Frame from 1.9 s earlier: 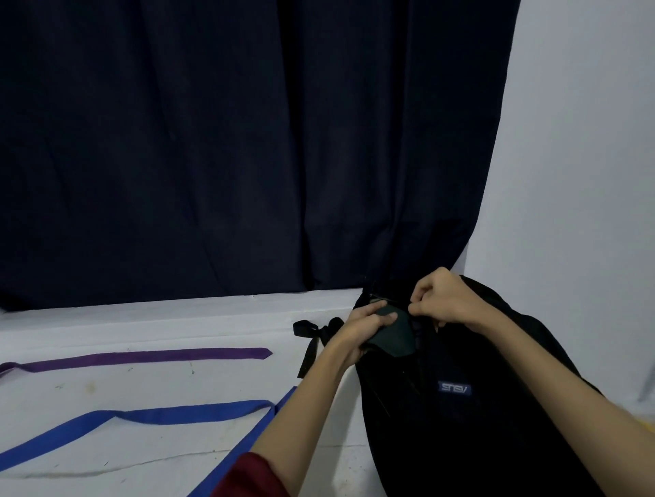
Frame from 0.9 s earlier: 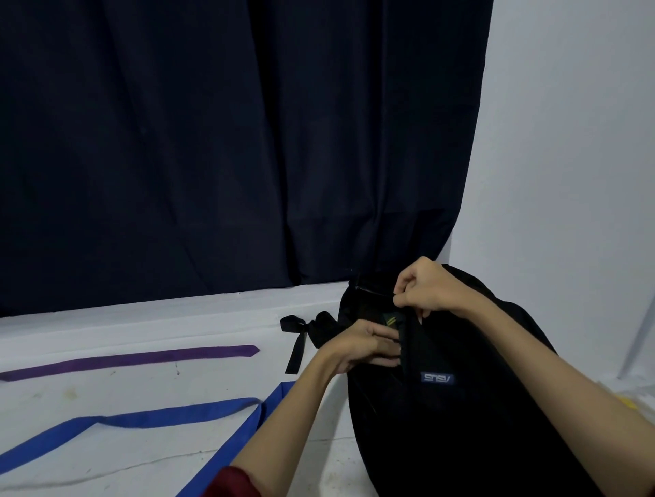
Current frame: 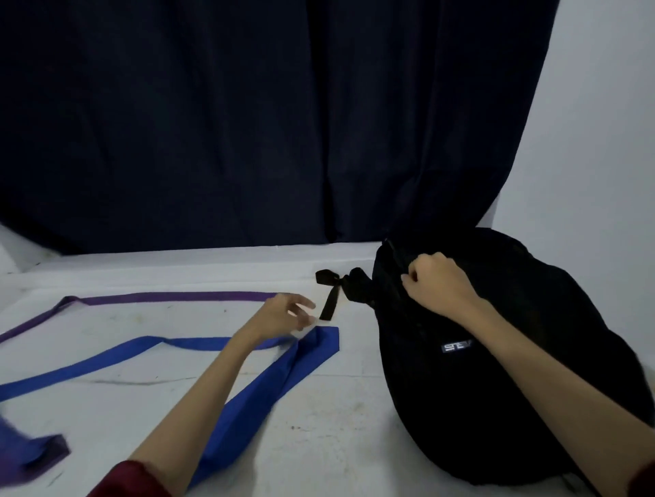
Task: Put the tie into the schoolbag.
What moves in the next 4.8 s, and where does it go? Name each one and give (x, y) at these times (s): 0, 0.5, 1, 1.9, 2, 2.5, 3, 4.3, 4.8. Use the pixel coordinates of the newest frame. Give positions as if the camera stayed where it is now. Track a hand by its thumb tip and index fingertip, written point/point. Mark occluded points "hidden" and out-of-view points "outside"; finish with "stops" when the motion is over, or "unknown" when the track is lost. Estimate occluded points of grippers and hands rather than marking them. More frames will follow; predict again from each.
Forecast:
blue tie with crest: (200, 344) (261, 382) (211, 232) (207, 204) (217, 194) (183, 146) (212, 77) (186, 154) (204, 158)
left hand: (309, 320)/(316, 310) (265, 394)/(253, 386) (236, 290)/(241, 248) (219, 156)/(236, 151) (202, 137)/(216, 135) (200, 89)/(223, 92) (183, 96)/(197, 91) outside (214, 107)/(246, 110)
right hand: (404, 273)/(419, 289) (293, 369)/(273, 360) (259, 197)/(239, 189) (209, 178)/(206, 186) (206, 152)/(207, 165) (146, 39)/(132, 26) (222, 69)/(219, 72) (165, 106)/(169, 121) (167, 15)/(174, 18)

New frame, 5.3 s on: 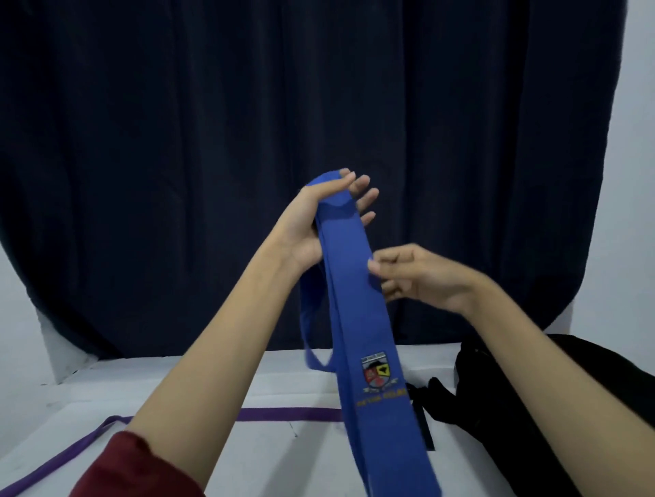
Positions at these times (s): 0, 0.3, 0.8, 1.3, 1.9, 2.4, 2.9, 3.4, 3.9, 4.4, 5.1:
blue tie with crest: (358, 318) (343, 318) (342, 297) (363, 324) (373, 309) (375, 361) (424, 346) (452, 311) (399, 351) (386, 330) (384, 332)
left hand: (356, 176)/(355, 172) (348, 170)/(354, 165) (349, 171)/(352, 163) (334, 203)/(363, 220) (338, 234)/(338, 237) (340, 321)/(325, 324) (353, 352)/(376, 352) (361, 415)/(372, 415) (390, 271)/(367, 261) (396, 291)/(408, 289) (355, 275)/(344, 262)
right hand: (362, 262)/(359, 282) (351, 293)/(340, 299) (329, 300)/(320, 307) (332, 244)/(329, 255) (357, 255)/(344, 271) (347, 253)/(363, 273) (395, 230)/(405, 248) (422, 208)/(434, 223) (387, 229)/(388, 246) (387, 221)/(386, 225) (382, 228)/(376, 222)

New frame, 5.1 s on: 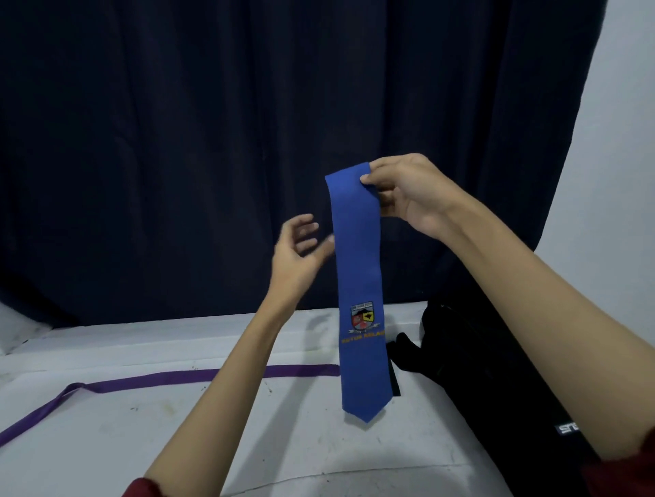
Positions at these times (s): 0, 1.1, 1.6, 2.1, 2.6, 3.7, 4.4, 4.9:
blue tie with crest: (359, 287) (371, 295) (368, 282) (369, 243) (366, 262) (340, 338) (344, 337) (350, 312)
left hand: (330, 231)/(319, 218) (365, 233)/(386, 230) (379, 253)/(391, 252) (374, 320)/(378, 313) (364, 277)/(366, 255) (368, 264)/(377, 268) (370, 290)/(382, 296) (360, 270)/(366, 263)
right hand: (359, 181)/(353, 174) (370, 191)/(373, 187) (370, 180)/(371, 173) (388, 146)/(395, 131) (371, 159)/(374, 147) (370, 302)/(345, 271) (383, 246)/(358, 236) (351, 276)/(342, 265)

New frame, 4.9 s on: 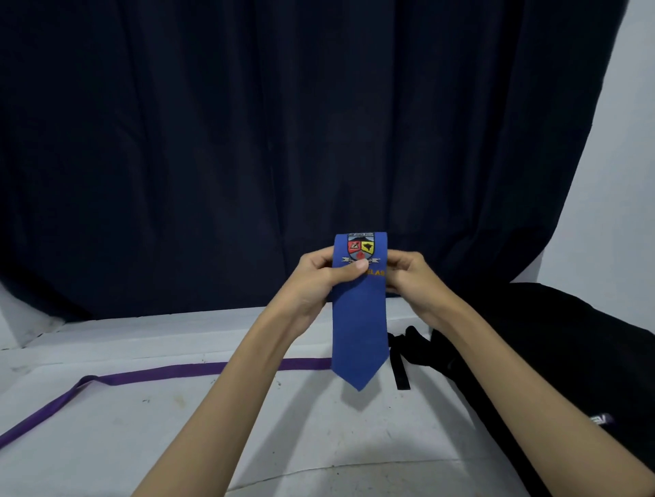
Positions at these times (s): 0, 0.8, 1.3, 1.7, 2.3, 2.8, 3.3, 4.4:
blue tie with crest: (359, 305) (375, 296) (370, 297) (374, 297) (372, 293) (366, 267) (344, 248) (348, 258)
left hand: (369, 262)/(376, 255) (359, 234)/(375, 250) (364, 233)/(373, 242) (339, 223)/(347, 248) (368, 215)/(386, 226) (361, 196)/(377, 201) (343, 214)/(363, 221) (350, 220)/(369, 228)
right hand: (360, 268)/(351, 258) (362, 272)/(357, 257) (353, 267)/(352, 255) (347, 269)/(346, 257) (349, 263)/(349, 252) (355, 265)/(351, 261) (353, 265)/(372, 264) (351, 291)/(355, 262)

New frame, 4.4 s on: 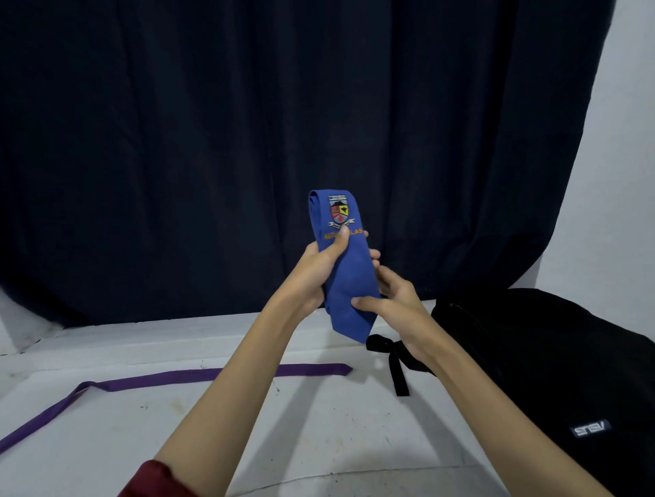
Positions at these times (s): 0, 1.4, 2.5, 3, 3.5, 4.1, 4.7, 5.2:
blue tie with crest: (346, 264) (366, 314) (456, 373) (478, 362) (475, 345) (486, 329) (477, 321) (457, 319)
black ASUS backpack: (555, 387) (555, 387) (614, 425) (587, 413) (563, 404) (542, 398) (533, 404) (527, 408)
left hand: (348, 227)/(367, 234) (350, 267)/(366, 278) (455, 342)/(436, 319) (484, 338)/(491, 325) (483, 325)/(486, 315) (489, 324)/(487, 303) (494, 327)/(478, 309) (472, 331)/(458, 315)
right hand: (349, 297)/(354, 268) (377, 322)/(367, 328) (521, 348)/(543, 359) (551, 333)/(568, 343) (540, 329)/(561, 335) (537, 329)/(560, 334) (537, 332)/(562, 334) (534, 334)/(558, 337)

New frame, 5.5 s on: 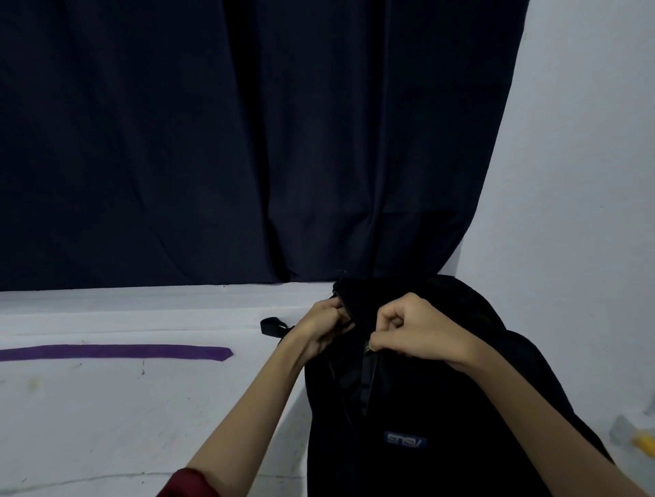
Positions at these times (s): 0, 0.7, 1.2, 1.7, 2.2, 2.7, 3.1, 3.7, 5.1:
purple tie: (113, 351) (113, 351) outside (74, 319) (56, 311) (119, 292) (106, 277) (64, 236) (99, 214)
black ASUS backpack: (438, 402) (426, 357) stops
left hand: (342, 325)/(365, 310) (141, 373)/(150, 362) (112, 357)/(121, 340) (103, 314)/(109, 318) (90, 320)/(94, 331) (147, 261)/(163, 251) (145, 250)/(148, 227) (91, 255)/(132, 222) (57, 17)/outside
right hand: (365, 346)/(380, 346) (221, 358)/(221, 363) (177, 353)/(184, 339) (191, 267)/(191, 270) (297, 213)/(296, 219) (175, 271)/(166, 284) (98, 262)/(127, 276) (138, 261)/(154, 233) (80, 112)/(72, 118)

